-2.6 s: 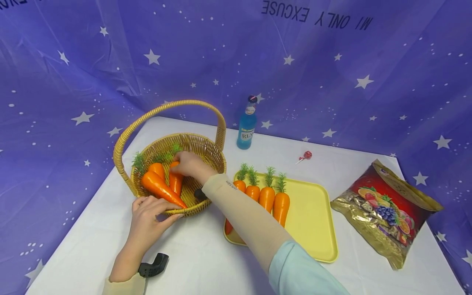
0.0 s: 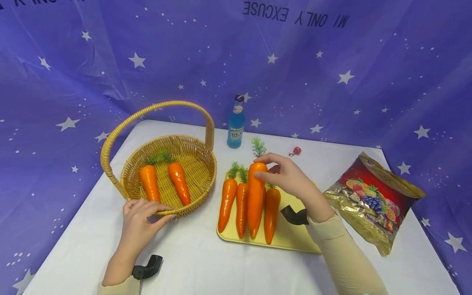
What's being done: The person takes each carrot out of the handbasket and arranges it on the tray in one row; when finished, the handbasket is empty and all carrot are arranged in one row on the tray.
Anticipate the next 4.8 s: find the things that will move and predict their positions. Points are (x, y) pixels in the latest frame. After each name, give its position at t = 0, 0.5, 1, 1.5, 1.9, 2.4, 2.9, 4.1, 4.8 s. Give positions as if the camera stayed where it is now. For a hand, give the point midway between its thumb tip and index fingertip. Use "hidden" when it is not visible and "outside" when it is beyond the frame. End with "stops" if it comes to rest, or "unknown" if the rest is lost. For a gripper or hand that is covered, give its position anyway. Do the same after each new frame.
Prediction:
orange toy carrot with green leaves: (256, 197) (284, 205) (288, 210) (285, 211) (286, 211) (282, 205) stops
right hand: (253, 170) (282, 185) (287, 192) (284, 195) (284, 193) (288, 186) (269, 173) (175, 154) (169, 155)

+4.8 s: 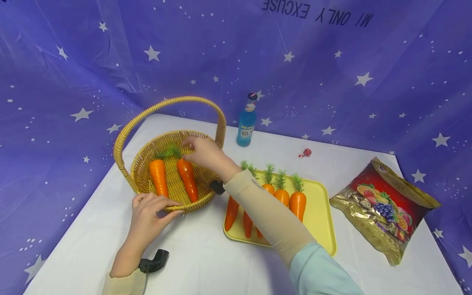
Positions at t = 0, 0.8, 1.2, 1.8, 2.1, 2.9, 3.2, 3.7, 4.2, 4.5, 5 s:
orange toy carrot with green leaves: (187, 179) (187, 179) (189, 181) (189, 183) (188, 183) (191, 174) (194, 171) (216, 171) (265, 182) (295, 188) (320, 207)
right hand: (179, 152) (179, 153) (176, 158) (175, 162) (176, 162) (181, 151) (185, 147) (207, 144) (259, 154) (293, 161) (317, 182)

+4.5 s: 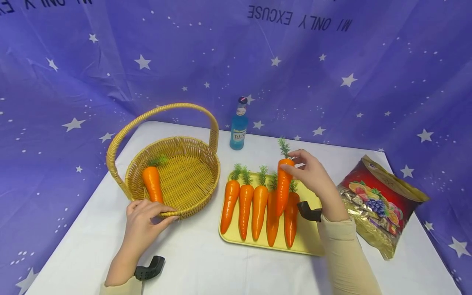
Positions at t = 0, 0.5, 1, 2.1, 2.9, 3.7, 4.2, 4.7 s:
orange toy carrot with green leaves: (283, 186) (308, 204) (308, 215) (305, 220) (308, 215) stops
right hand: (283, 161) (309, 181) (308, 194) (303, 199) (299, 182) (237, 163) (184, 161) (158, 156)

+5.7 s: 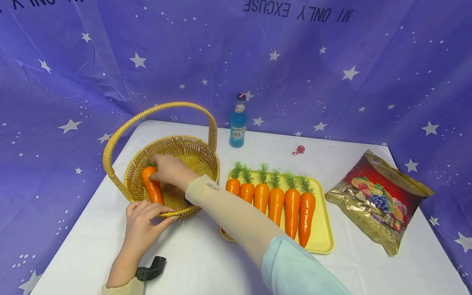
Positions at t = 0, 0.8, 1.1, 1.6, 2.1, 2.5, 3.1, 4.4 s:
orange toy carrot with green leaves: (153, 186) (152, 189) (155, 188) (158, 181) (161, 173) (169, 170) (181, 171) (292, 195)
right hand: (147, 171) (141, 176) (146, 175) (149, 166) (153, 156) (160, 152) (174, 152) (292, 166)

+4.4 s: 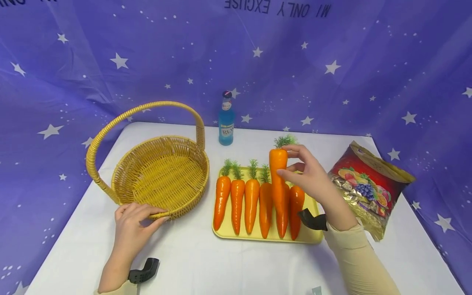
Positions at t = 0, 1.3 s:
orange toy carrot with green leaves: (280, 188) (312, 209)
right hand: (279, 161) (312, 190)

